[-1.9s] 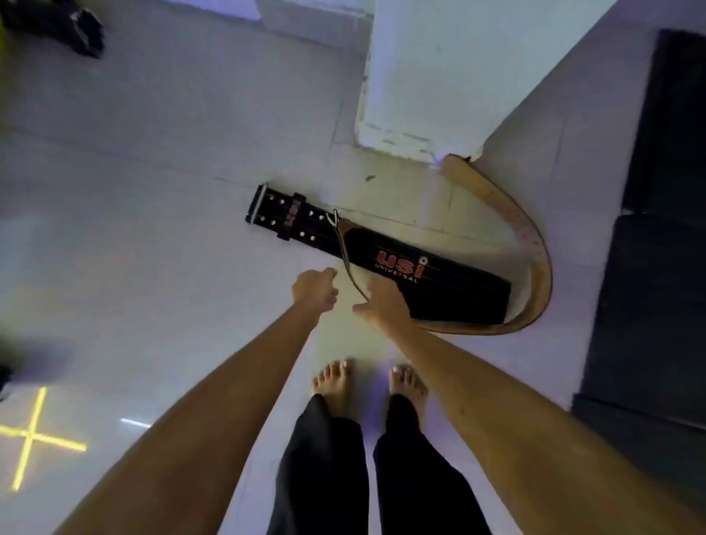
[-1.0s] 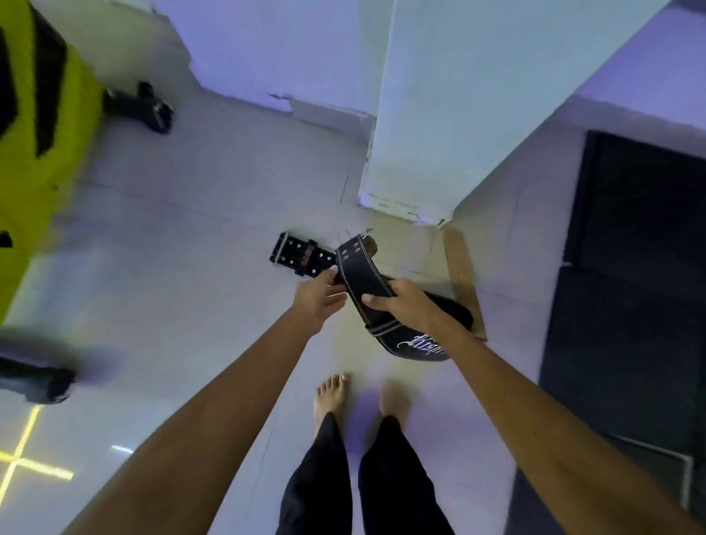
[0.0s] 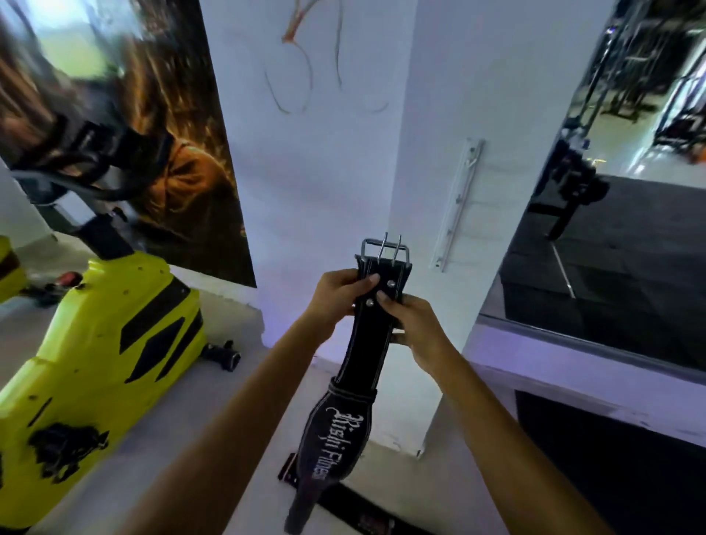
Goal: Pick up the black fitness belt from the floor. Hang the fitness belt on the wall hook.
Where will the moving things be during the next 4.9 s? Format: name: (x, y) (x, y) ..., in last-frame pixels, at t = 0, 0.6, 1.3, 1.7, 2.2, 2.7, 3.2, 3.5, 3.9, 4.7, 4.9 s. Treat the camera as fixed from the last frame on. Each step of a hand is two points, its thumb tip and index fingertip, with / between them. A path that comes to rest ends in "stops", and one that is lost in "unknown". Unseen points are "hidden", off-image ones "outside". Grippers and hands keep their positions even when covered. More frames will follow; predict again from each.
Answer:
black Rishi Fitness leather belt: (333, 443) (330, 395) (382, 431) (362, 438) (345, 432) (375, 464) (377, 466) (384, 442) (409, 416) (442, 276) (455, 227)
left hand: (375, 280)/(378, 289) (337, 224)/(338, 237) (382, 347)/(378, 340) (372, 331)/(375, 340) (369, 305)/(371, 297) (396, 308)/(393, 277) (429, 311)/(417, 278) (452, 278)/(443, 240) (453, 241)/(451, 206) (516, 28)/outside outside
right hand: (377, 295)/(370, 300) (332, 301)/(334, 297) (370, 258)/(375, 258) (383, 279)/(386, 277) (375, 294)/(379, 281) (397, 294)/(418, 271) (438, 297)/(449, 287) (459, 264)/(473, 254) (482, 216)/(489, 188) outside outside

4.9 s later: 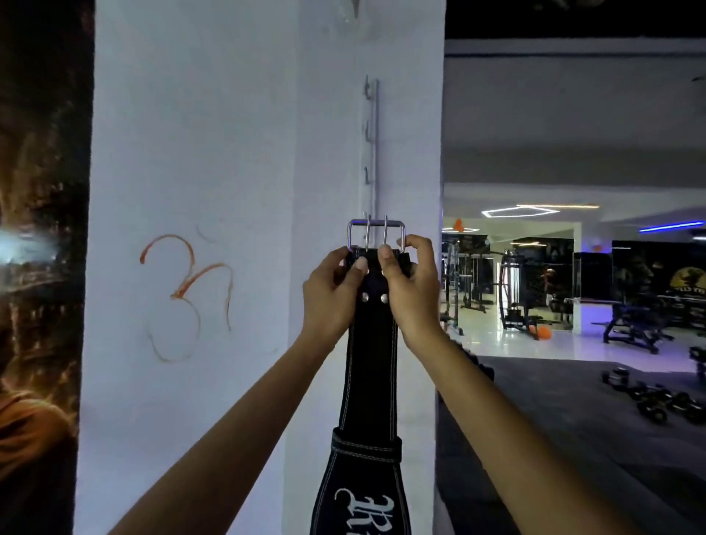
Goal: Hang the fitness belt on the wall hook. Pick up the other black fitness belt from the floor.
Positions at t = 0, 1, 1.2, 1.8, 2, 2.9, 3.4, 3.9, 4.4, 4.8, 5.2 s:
black Rishi Fitness leather belt: (364, 510) (354, 403) (354, 418) (356, 462) (357, 458) (367, 442) stops
left hand: (361, 262)/(364, 250) (357, 203)/(342, 191) (361, 233)/(362, 234) (350, 317)/(353, 313) (341, 316)/(342, 313) outside outside outside outside outside outside
right hand: (381, 247)/(395, 244) (367, 188)/(370, 204) (367, 220)/(368, 241) (372, 319)/(369, 315) (378, 316)/(381, 316) outside outside outside outside outside outside

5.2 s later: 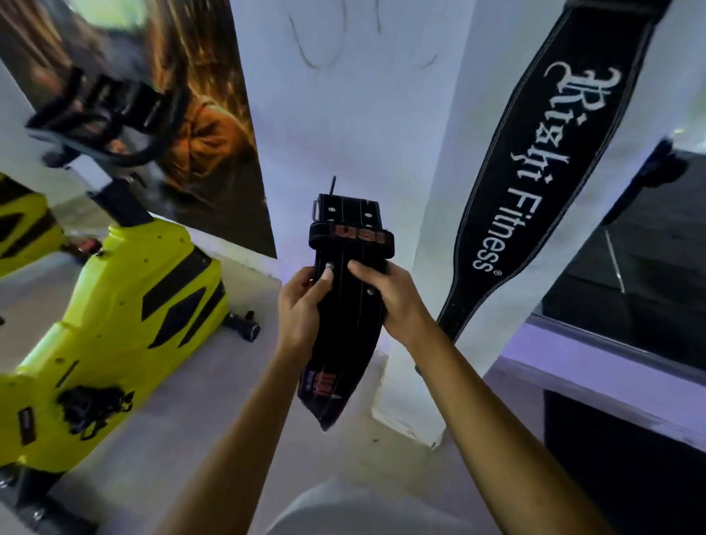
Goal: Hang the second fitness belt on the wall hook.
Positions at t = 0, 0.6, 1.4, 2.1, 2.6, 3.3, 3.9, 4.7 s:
black USI fitness belt: (328, 381) (349, 410) (346, 369) (369, 418) (354, 414) (382, 409) (384, 437) (458, 332)
left hand: (330, 271)/(339, 281) (324, 275)/(331, 271) (346, 324)/(347, 319) (341, 246)/(352, 233) (354, 292)/(374, 270) (370, 242)/(391, 261) (399, 260)/(418, 279) outside/(547, 11)
right hand: (348, 270)/(346, 263) (336, 329)/(338, 298) (366, 250)/(370, 236) (368, 323)/(371, 276) (402, 255)/(392, 273) (450, 249)/(417, 255) (444, 298)/(462, 269) outside

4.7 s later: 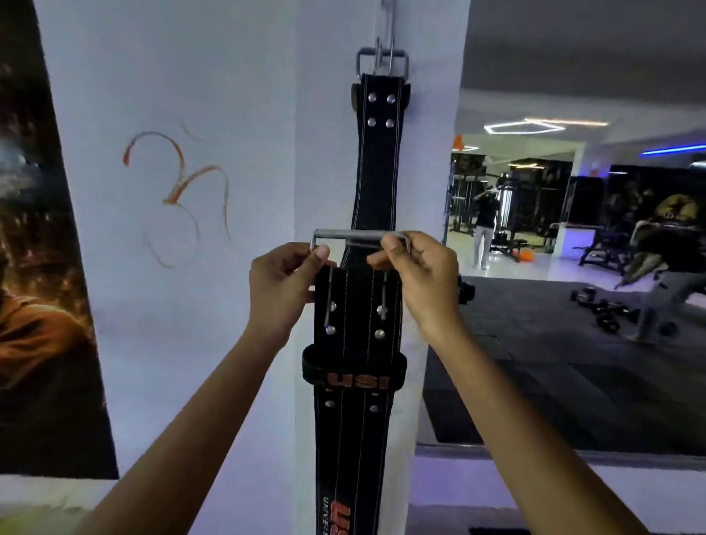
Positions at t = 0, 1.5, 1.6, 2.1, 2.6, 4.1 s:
black USI fitness belt: (346, 513) (356, 287) (357, 293) (368, 307) (363, 303) (366, 299)
left hand: (324, 249)/(328, 260) (351, 34)/(361, 56) (336, 50)/(359, 64) (350, 229)/(360, 218) (341, 348)/(346, 338) (364, 375)/(358, 332)
right hand: (388, 237)/(380, 243) outside (406, 25)/(400, 35) (386, 207)/(380, 203) (375, 349)/(373, 339) (386, 364)/(380, 326)

